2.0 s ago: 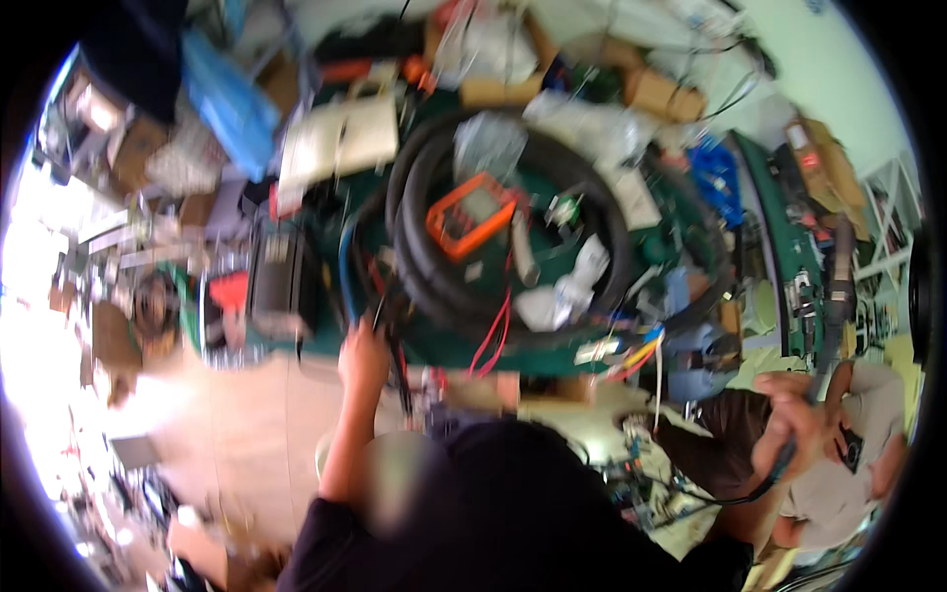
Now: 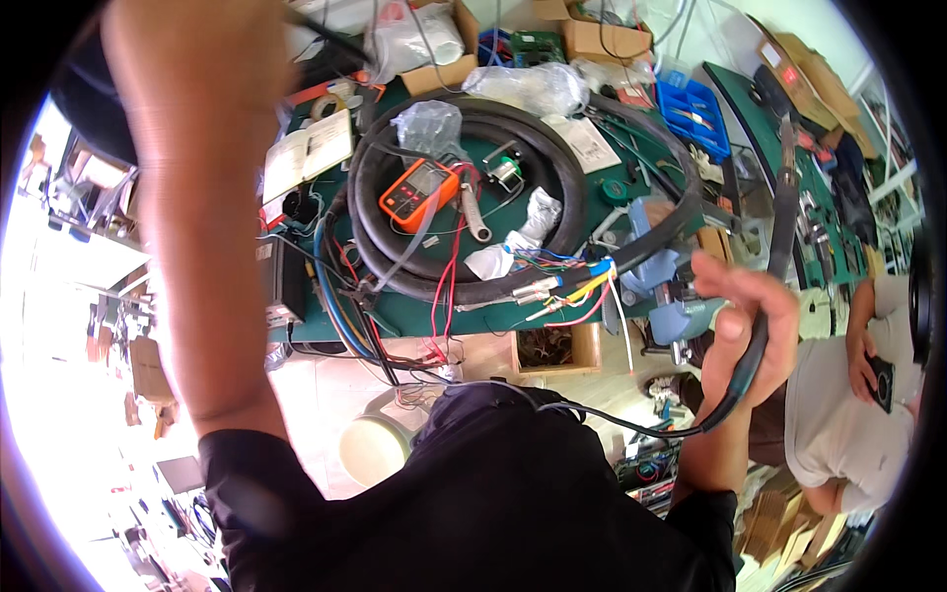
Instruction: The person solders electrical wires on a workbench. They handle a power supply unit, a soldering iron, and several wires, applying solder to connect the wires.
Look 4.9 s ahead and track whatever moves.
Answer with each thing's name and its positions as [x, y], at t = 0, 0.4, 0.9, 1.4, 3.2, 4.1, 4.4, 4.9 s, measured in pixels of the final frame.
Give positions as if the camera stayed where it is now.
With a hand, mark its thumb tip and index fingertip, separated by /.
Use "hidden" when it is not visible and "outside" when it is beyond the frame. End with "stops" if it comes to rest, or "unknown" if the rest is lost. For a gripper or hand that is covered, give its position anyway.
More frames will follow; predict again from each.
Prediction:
black soldering iron with cord: [778, 255] [683, 275] [331, 166] [303, 80] hidden [804, 346] [794, 331] [789, 308]
black box-shaped soldering station power unit: [281, 281] [281, 281] [281, 281] [272, 283] [371, 46] [596, 106] [605, 117] [611, 113]
black power plug with cord: hidden [595, 66] [314, 77] [296, 88] hidden [797, 394] [790, 372] [787, 341]
right hand: [724, 316]/[734, 269] [589, 179]/[644, 156] [306, 146]/[343, 83] [281, 137]/[296, 103] unknown

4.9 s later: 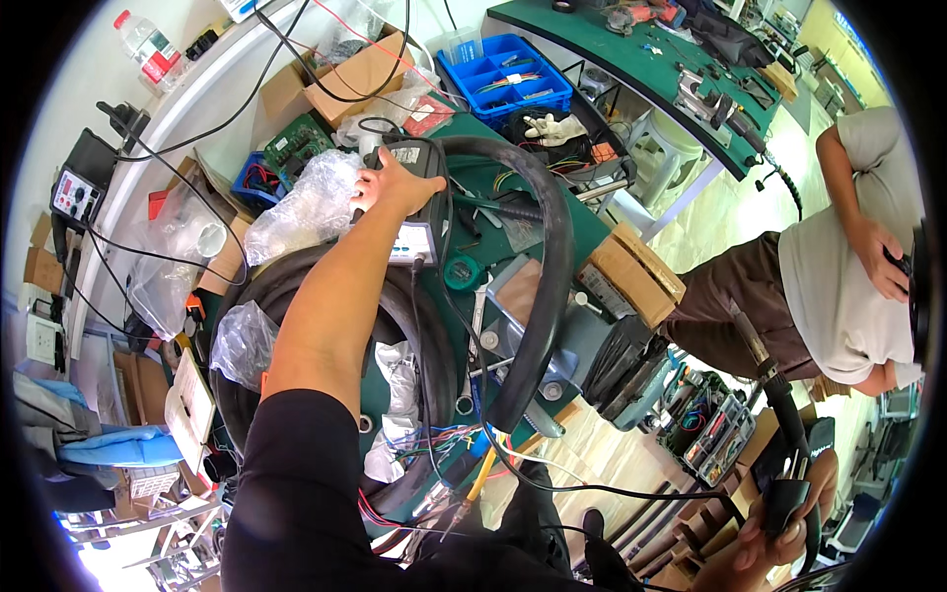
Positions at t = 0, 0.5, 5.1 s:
black soldering iron with cord: [792, 423] [796, 525] outside
black power plug with cord: [784, 500] outside hidden
left hand: [439, 188]/[377, 151] [420, 285]/[405, 236] [773, 521]/[760, 506]

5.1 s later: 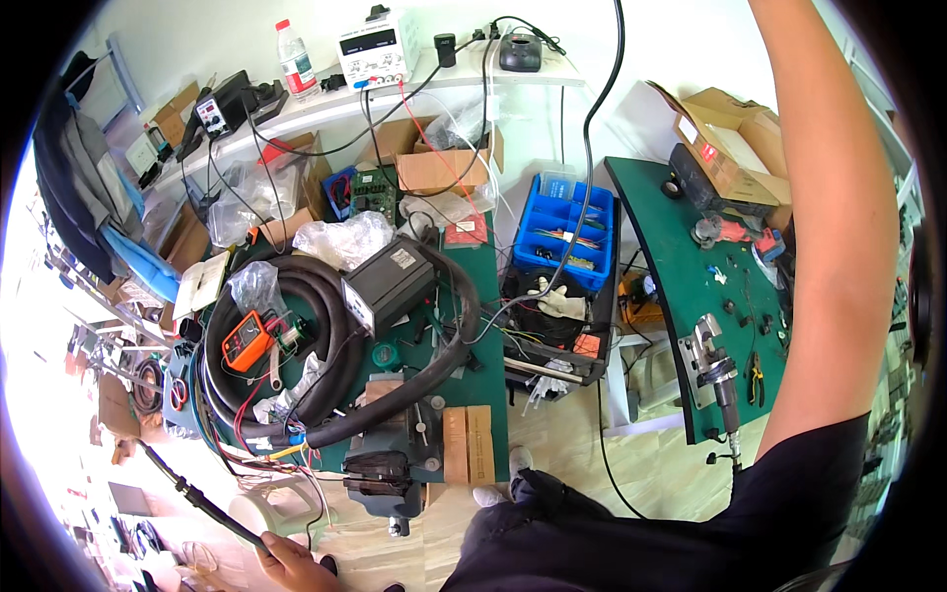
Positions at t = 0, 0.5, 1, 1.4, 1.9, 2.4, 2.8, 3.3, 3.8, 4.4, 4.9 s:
black soldering iron with cord: [218, 515] [264, 487] [312, 414] [292, 377] [309, 366] [307, 344] [297, 326] [302, 328] [306, 325] [303, 323] [309, 312]
black power plug with cord: hidden [612, 3] outside outside outside [531, 3] [545, 5] [541, 13] [534, 8] [515, 18] [515, 20]
left hand: [263, 535]/[280, 537] [323, 498]/[332, 504] [386, 418]/[375, 450] [389, 389]/[384, 424] [385, 380]/[375, 411] [378, 356]/[373, 391] [370, 344]/[356, 378] [368, 341]/[355, 372] [367, 333]/[356, 369] [357, 325]/[353, 360] [358, 317]/[352, 350]

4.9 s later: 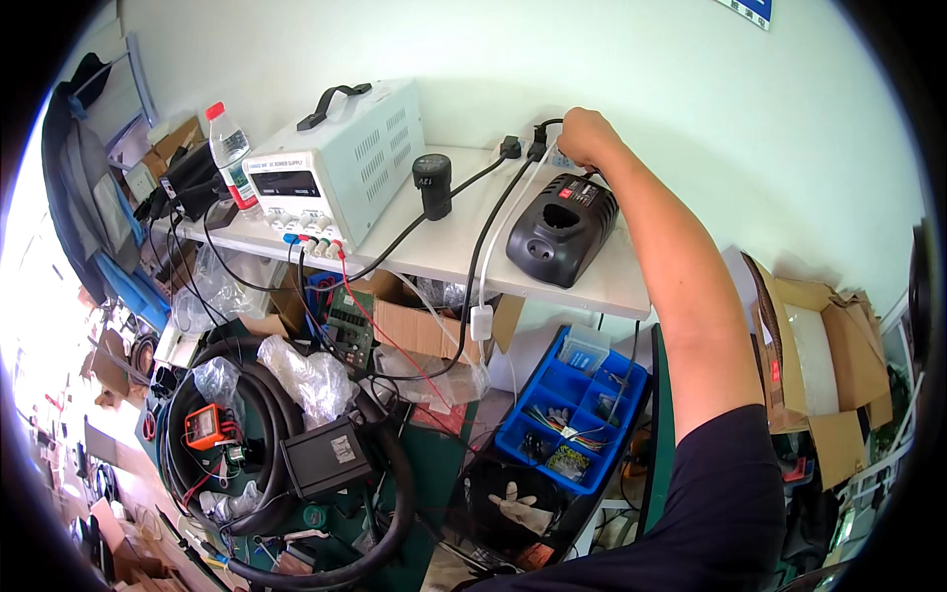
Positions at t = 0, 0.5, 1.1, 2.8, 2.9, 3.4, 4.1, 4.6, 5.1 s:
left hand: [237, 589]/outside [237, 586]/outside [232, 581]/[233, 589] outside unknown
right hand: [572, 145]/[572, 151] [563, 144]/[562, 156] [573, 146]/[576, 154] outside/[404, 580] outside unknown

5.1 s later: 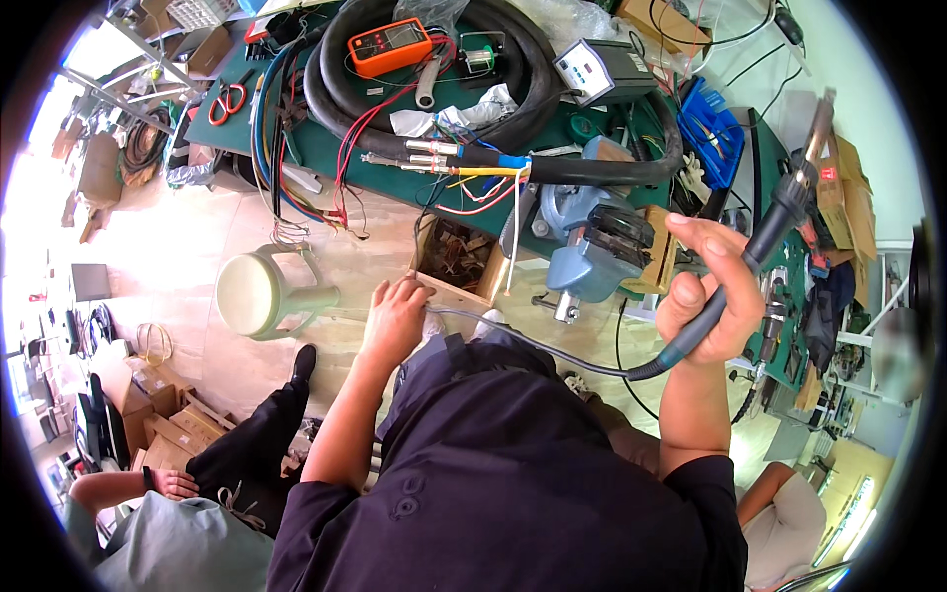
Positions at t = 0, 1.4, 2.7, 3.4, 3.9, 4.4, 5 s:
black soldering iron with cord: [759, 247] [666, 320] [580, 354] [573, 335] [652, 276] [581, 202] [514, 145]
left hand: [423, 310]/[432, 295] [335, 238]/[349, 233] [328, 294]/[344, 274] [359, 217]/[366, 214] [424, 168]/[421, 153] [428, 157]/[431, 150] [433, 144]/[432, 146]
right hand: [685, 275]/[719, 236] [675, 341]/[668, 285] [560, 392]/[567, 321] [534, 381]/[542, 325] [576, 289]/[642, 259] [593, 195]/[603, 201] [501, 129]/[511, 128]

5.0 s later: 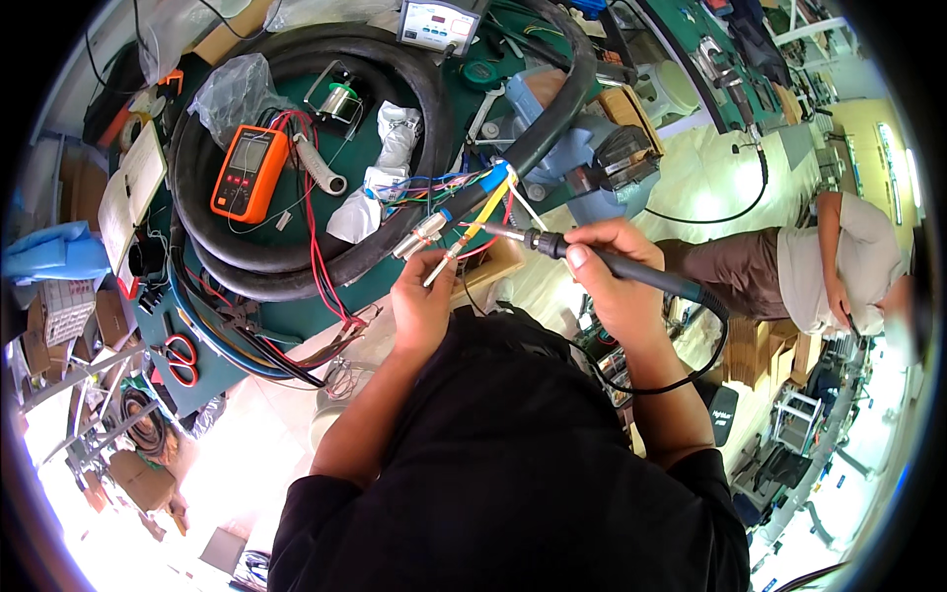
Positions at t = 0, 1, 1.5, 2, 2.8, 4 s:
black soldering iron with cord: [599, 260] [577, 258] [565, 281] [546, 310] stops
right hand: [571, 251]/[571, 236] [542, 246]/[546, 242] [528, 273]/[535, 258] [521, 302]/[518, 282] stops

